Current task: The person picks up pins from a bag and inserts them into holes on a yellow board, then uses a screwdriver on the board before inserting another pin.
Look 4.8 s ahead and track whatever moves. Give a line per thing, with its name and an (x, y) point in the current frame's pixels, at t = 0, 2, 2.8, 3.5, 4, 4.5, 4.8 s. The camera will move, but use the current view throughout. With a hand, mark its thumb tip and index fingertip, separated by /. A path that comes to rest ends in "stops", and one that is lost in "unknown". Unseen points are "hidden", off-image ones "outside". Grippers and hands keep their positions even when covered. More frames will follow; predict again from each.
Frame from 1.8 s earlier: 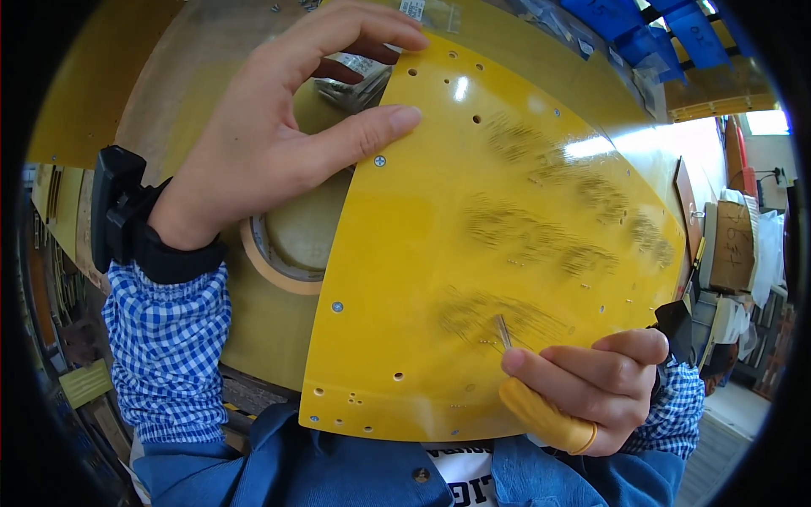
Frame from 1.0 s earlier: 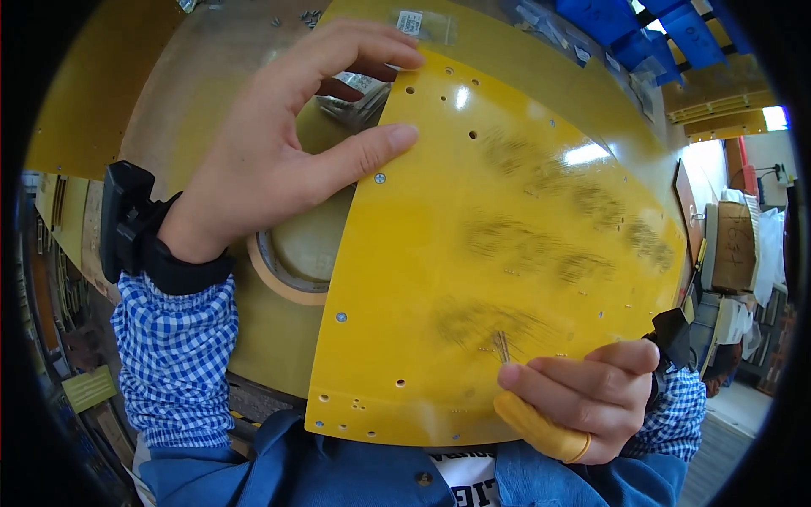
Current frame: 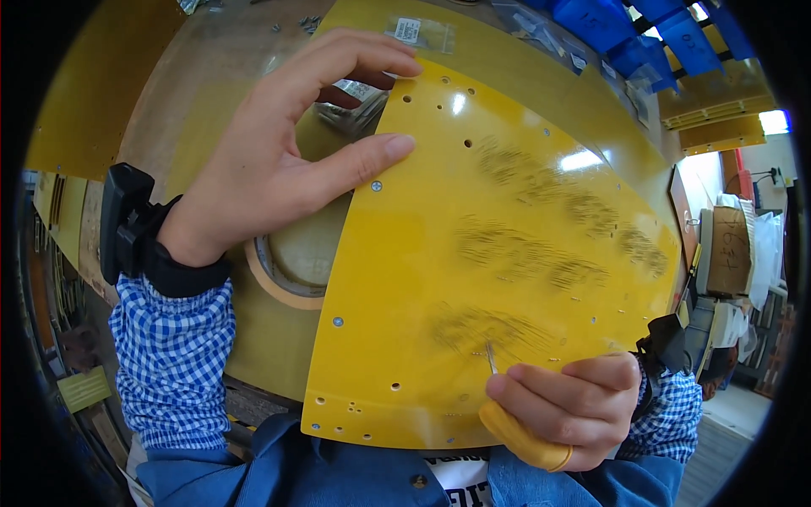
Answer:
bunch of thin metal pins: (492, 359) (507, 350) (493, 352) (516, 351) (556, 353) (605, 352) hidden
right hand: (515, 408)/(495, 412) (529, 402)/(510, 402) (507, 413)/(493, 404) (537, 404)/(518, 399) (564, 402)/(535, 398) (623, 393)/(612, 377) (637, 404)/(673, 383)

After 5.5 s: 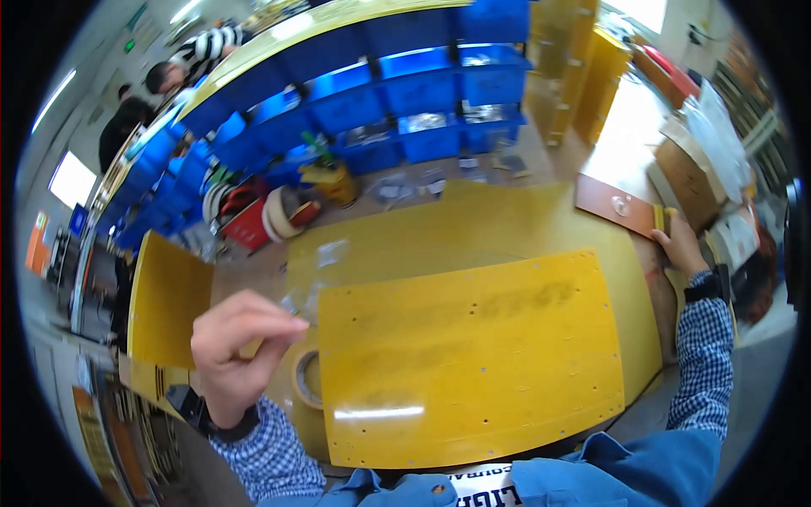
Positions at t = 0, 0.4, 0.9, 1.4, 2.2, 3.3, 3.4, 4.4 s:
bunch of thin metal pins: hidden hidden (238, 278) (232, 284) (245, 264) (291, 282) (290, 280) hidden
yellow and black screwdriver: (660, 223) (642, 154) (376, 219) (374, 151) (389, 134) (442, 143) (445, 138) (371, 140)
left hand: (291, 334)/(293, 327) (228, 280)/(225, 271) (224, 285)/(222, 275) (224, 287)/(220, 277) (235, 275)/(233, 265) (280, 295)/(280, 280) (279, 293)/(279, 276) (251, 269)/(247, 262)
right hand: (657, 230)/(668, 208) (644, 174)/(648, 147) (380, 237)/(370, 220) (372, 160)/(371, 143) (385, 138)/(389, 124) (435, 156)/(442, 146) (437, 146)/(444, 137) (365, 156)/(372, 137)

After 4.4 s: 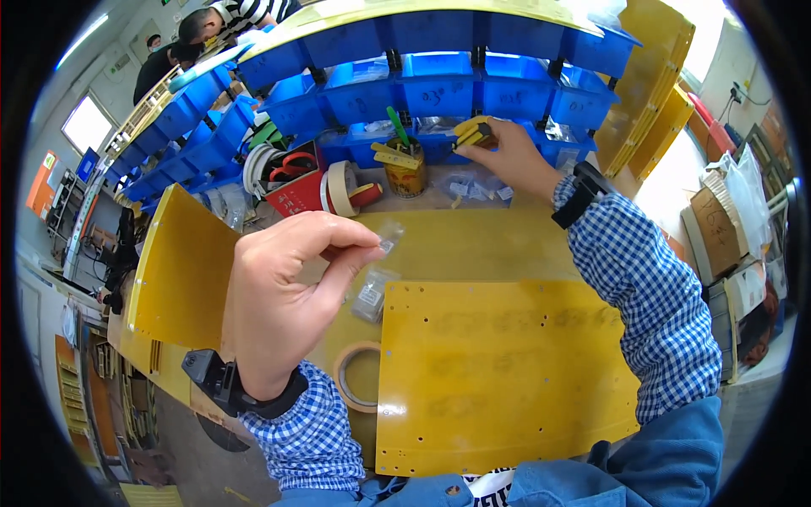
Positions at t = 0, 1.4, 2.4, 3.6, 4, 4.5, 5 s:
bunch of thin metal pins: hidden hidden (471, 419) (455, 375) (423, 351) (390, 321) hidden
yellow and black screwdriver: (469, 138) (646, 293) stops
left hand: (365, 247)/(368, 238) (418, 361)/(425, 354) (449, 421)/(463, 413) (432, 378)/(445, 374) (408, 358)/(418, 349) (381, 332)/(387, 323) (378, 321)/(381, 312)
right hand: (462, 152)/(468, 135) (648, 303)/(651, 277) (532, 436)/(503, 423) (488, 340)/(479, 329) (671, 232)/(665, 221) (420, 226)/(410, 212) (467, 219)/(460, 205)

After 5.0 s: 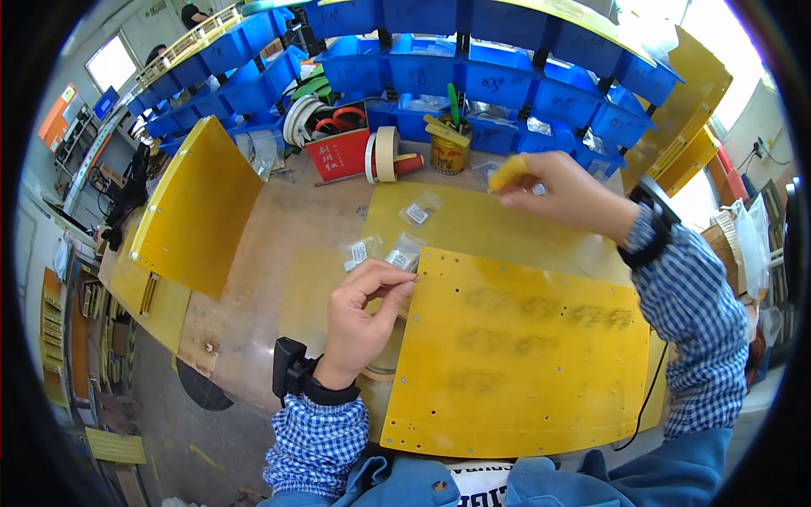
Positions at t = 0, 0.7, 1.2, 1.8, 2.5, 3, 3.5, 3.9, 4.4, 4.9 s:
bunch of thin metal pins: hidden hidden (596, 408) hidden hidden (502, 416) (507, 401) (505, 396) (513, 397) (515, 387)
small clear labelled bag of pins: (360, 252) (360, 252) (360, 252) (360, 252) (370, 252) (357, 240) stops
left hand: (410, 287)/(415, 278) (456, 304)/(469, 294) (571, 424)/(590, 415) (350, 275)/(347, 259) (359, 254)/(359, 232) (364, 252)/(365, 227) stops
right hand: (512, 204)/(505, 191) (623, 365)/(633, 344) (586, 401)/(620, 390) (575, 407)/(565, 405) (515, 450)/(505, 450) (522, 439)/(512, 439) (523, 437)/(519, 423) (524, 430)/(522, 416) (527, 429)/(523, 420) (529, 411)/(525, 414)

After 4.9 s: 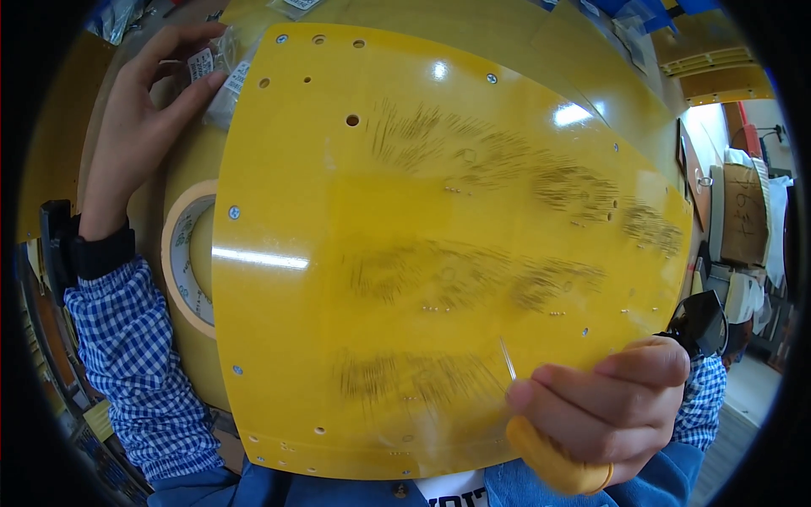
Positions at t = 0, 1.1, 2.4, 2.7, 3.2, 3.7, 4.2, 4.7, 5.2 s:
bunch of thin metal pins: (508, 363) (503, 374) (507, 376) (512, 380) hidden hidden hidden hidden hidden
right hand: (535, 428)/(524, 428) (535, 443)/(523, 442) (534, 437)/(516, 437) (530, 436)/(515, 437) (535, 440)/(522, 444) (535, 434)/(517, 439) (537, 429)/(519, 436) (525, 430)/(540, 444) (526, 380)/(539, 374)

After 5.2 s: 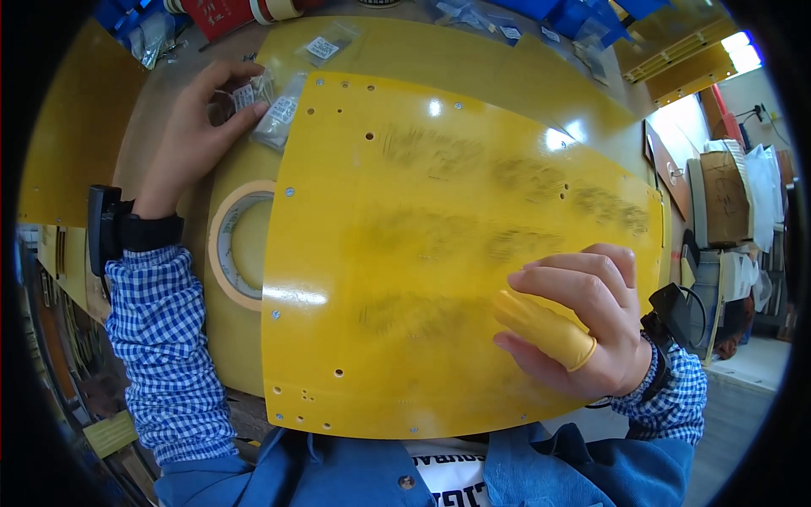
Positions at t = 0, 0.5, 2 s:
left hand: (260, 105)/(258, 73) (256, 101)/(253, 75) (276, 94)/(272, 87)
right hand: (509, 335)/(514, 318) (510, 327)/(514, 314) (504, 284)/(510, 281)

